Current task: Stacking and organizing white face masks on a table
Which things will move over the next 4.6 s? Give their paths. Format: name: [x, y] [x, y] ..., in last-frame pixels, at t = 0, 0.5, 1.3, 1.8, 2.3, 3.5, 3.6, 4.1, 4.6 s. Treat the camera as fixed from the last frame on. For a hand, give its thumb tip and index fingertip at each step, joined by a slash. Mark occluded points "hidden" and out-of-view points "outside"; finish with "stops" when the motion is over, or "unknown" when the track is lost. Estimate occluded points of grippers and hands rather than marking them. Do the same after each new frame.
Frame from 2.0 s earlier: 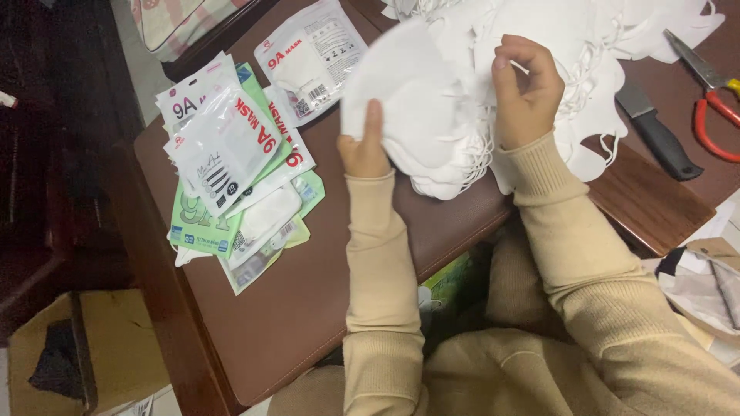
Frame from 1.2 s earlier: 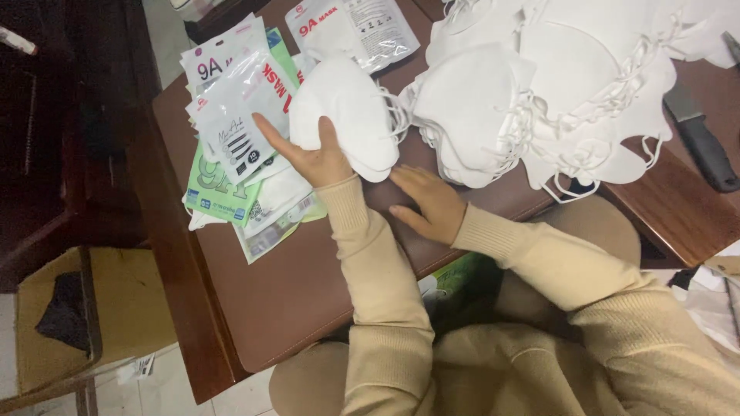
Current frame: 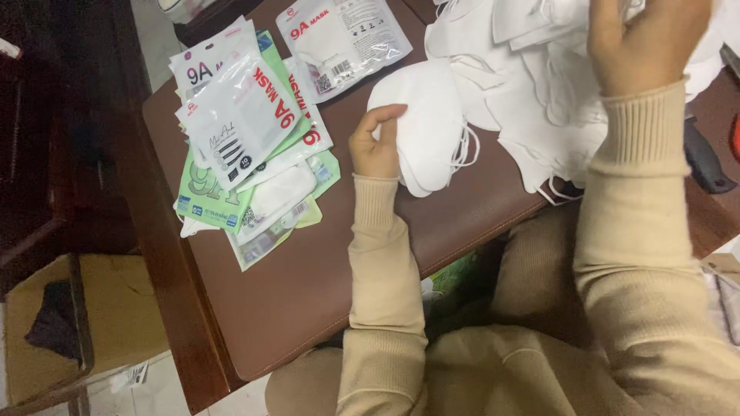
white face mask: hidden hidden [464, 46] [454, 80] [469, 53] [429, 96] stops
white face mask: hidden hidden hidden hidden hidden [540, 23] [524, 31] [516, 48] [508, 55]
left hand: [391, 121]/[403, 114] [401, 118]/[404, 99] [394, 114]/[397, 101] [395, 106]/[401, 99] [385, 105]/[402, 102] [404, 109]/[403, 103] stops

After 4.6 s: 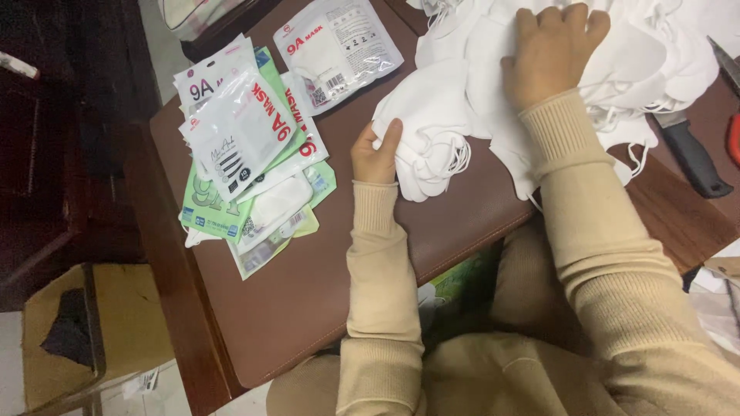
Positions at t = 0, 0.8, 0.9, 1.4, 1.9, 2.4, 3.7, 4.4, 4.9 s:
small stack of white masks: [421, 133] [418, 143] [420, 139] [422, 130] [417, 127] [418, 134] [432, 130] [434, 117] [461, 103]
white face mask: [499, 64] [439, 77] [420, 95] [415, 101] [415, 101] hidden hidden hidden hidden
white face mask: hidden hidden hidden [503, 62] [493, 49] [443, 92] [429, 102] hidden hidden
white face mask: hidden hidden hidden hidden hidden hidden [506, 43] [481, 49] [458, 67]
left hand: [397, 122]/[397, 115] [388, 115]/[392, 106] [380, 112]/[390, 111] [397, 120]/[395, 112] [393, 118]/[392, 110] [394, 117]/[394, 109] [410, 118]/[407, 108] [415, 104]/[409, 94] [411, 78]/[433, 70]
right hand: [510, 61]/[526, 31] [465, 71]/[484, 59] [448, 83]/[462, 75] [515, 54]/[532, 21] [533, 26]/[532, 21] [449, 95]/[472, 40] [509, 44]/outside [502, 43]/[525, 14] [481, 65]/[503, 69]

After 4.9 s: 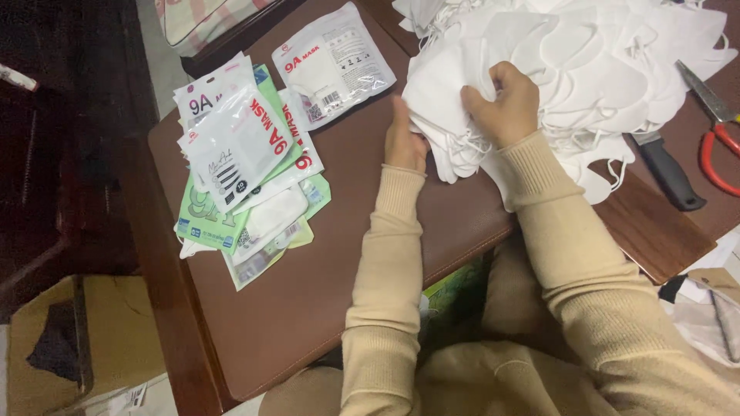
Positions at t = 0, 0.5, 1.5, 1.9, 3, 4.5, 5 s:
small stack of white masks: [449, 125] [455, 119] [429, 119] [419, 128] [419, 131] [426, 126] [440, 126]
white face mask: hidden [513, 45] [427, 94] [413, 110] hidden hidden hidden
white face mask: hidden hidden hidden [518, 60] [414, 119] hidden hidden
white face mask: hidden hidden hidden hidden hidden [548, 91] [440, 106]
left hand: [402, 101]/[423, 93] [438, 108]/[435, 99] [420, 121]/[365, 102] [399, 131]/[406, 127] [405, 126]/[393, 114] [402, 119]/[402, 112] [430, 125]/[429, 115]
right hand: [468, 89]/[488, 93] [520, 36]/[535, 28] [462, 82]/[470, 72] [537, 60]/[578, 30] [502, 81]/[523, 50] [574, 76]/[598, 47] [461, 96]/[466, 66]

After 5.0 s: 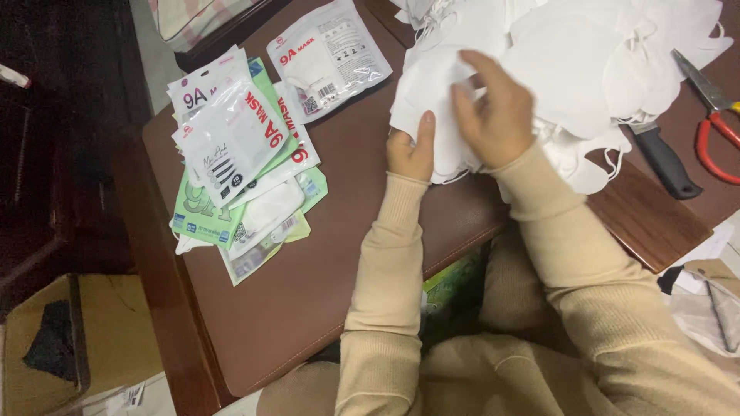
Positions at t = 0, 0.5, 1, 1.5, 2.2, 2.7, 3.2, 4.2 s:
white face mask: [572, 67] [572, 67] [550, 70] [438, 97] [426, 111] [426, 111] hidden hidden
white face mask: hidden hidden hidden [569, 59] [569, 59] [539, 63] [439, 92] [427, 107]
white face mask: hidden hidden hidden hidden hidden hidden [574, 55] [537, 46]
left hand: [427, 117]/[427, 108] [417, 113]/[419, 111] [415, 113]/[415, 108] [428, 116]/[431, 110] [370, 111]/[397, 98] [419, 115]/[418, 109] [422, 113]/[427, 119] [425, 115]/[419, 112]
right hand: [458, 86]/[463, 56] [483, 63]/[488, 46] [583, 54]/[607, 38] [442, 93]/[444, 85] [572, 72]/[616, 34] [579, 60]/[584, 44] [439, 117]/[435, 104] [549, 62]/[555, 53]

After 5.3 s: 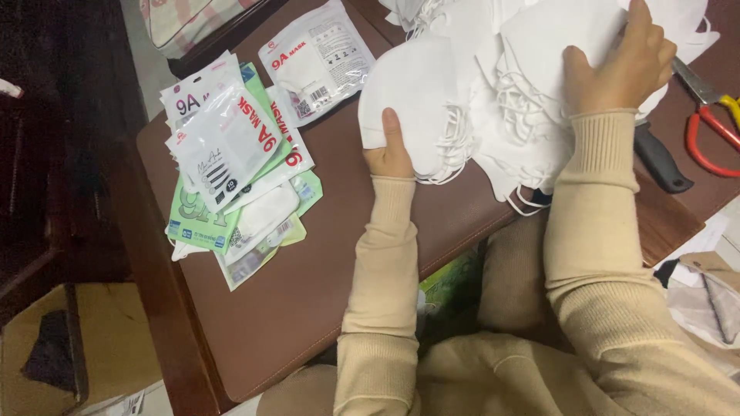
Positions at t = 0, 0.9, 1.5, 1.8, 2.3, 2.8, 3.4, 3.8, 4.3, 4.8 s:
small stack of white masks: [414, 111] [435, 127] [433, 135] [435, 136] [435, 137] [432, 133] [423, 134] stops
white face mask: [555, 49] [435, 104] [435, 124] [435, 124] [435, 124] hidden hidden hidden hidden hidden
white face mask: hidden [554, 52] [554, 52] [554, 52] [520, 58] [426, 96] [416, 114] hidden hidden hidden
white face mask: hidden hidden hidden hidden hidden [553, 55] [538, 58] [435, 97] [420, 111] [420, 111]
left hand: [391, 113]/[386, 103] [406, 115]/[383, 95] [403, 131]/[417, 130] [405, 130]/[420, 129] [403, 128]/[418, 118] [399, 113]/[412, 114] [393, 118]/[392, 116] [403, 117]/[402, 114] [395, 118]/[398, 114] [396, 118]/[400, 113]
right hand: [571, 54]/[636, 1] [410, 142]/[406, 97] [556, 64]/[623, 1] [568, 57]/outside [558, 45]/[553, 37] [422, 125]/[420, 86] [565, 73]/[584, 39] [454, 105]/[451, 90] [495, 84]/[504, 61] [567, 81]/[611, 46]

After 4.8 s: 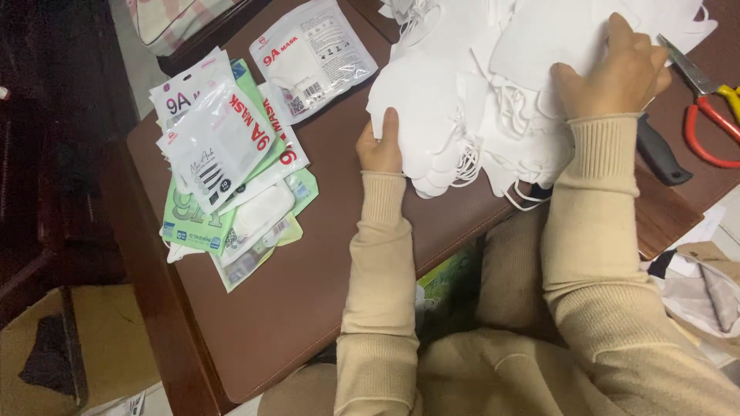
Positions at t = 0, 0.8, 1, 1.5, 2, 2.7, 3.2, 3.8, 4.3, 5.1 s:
white face mask: [546, 44] [420, 94] [419, 105] [419, 105] [419, 105] [419, 105] hidden hidden hidden hidden
white face mask: hidden [545, 38] [545, 38] [544, 28] [538, 32] [540, 22] [428, 88] [413, 93] [413, 103] hidden
white face mask: hidden hidden hidden hidden hidden hidden [559, 39] [559, 39] [555, 33] [416, 89]
right hand: [563, 71]/[606, 34] [402, 143]/[397, 133] [413, 145]/[409, 127] [541, 64]/[540, 45] [495, 74]/[504, 47] [529, 57]/[530, 47] [427, 107]/[427, 100] [400, 140]/[398, 125] [533, 69]/[534, 55] [409, 125]/[402, 110]

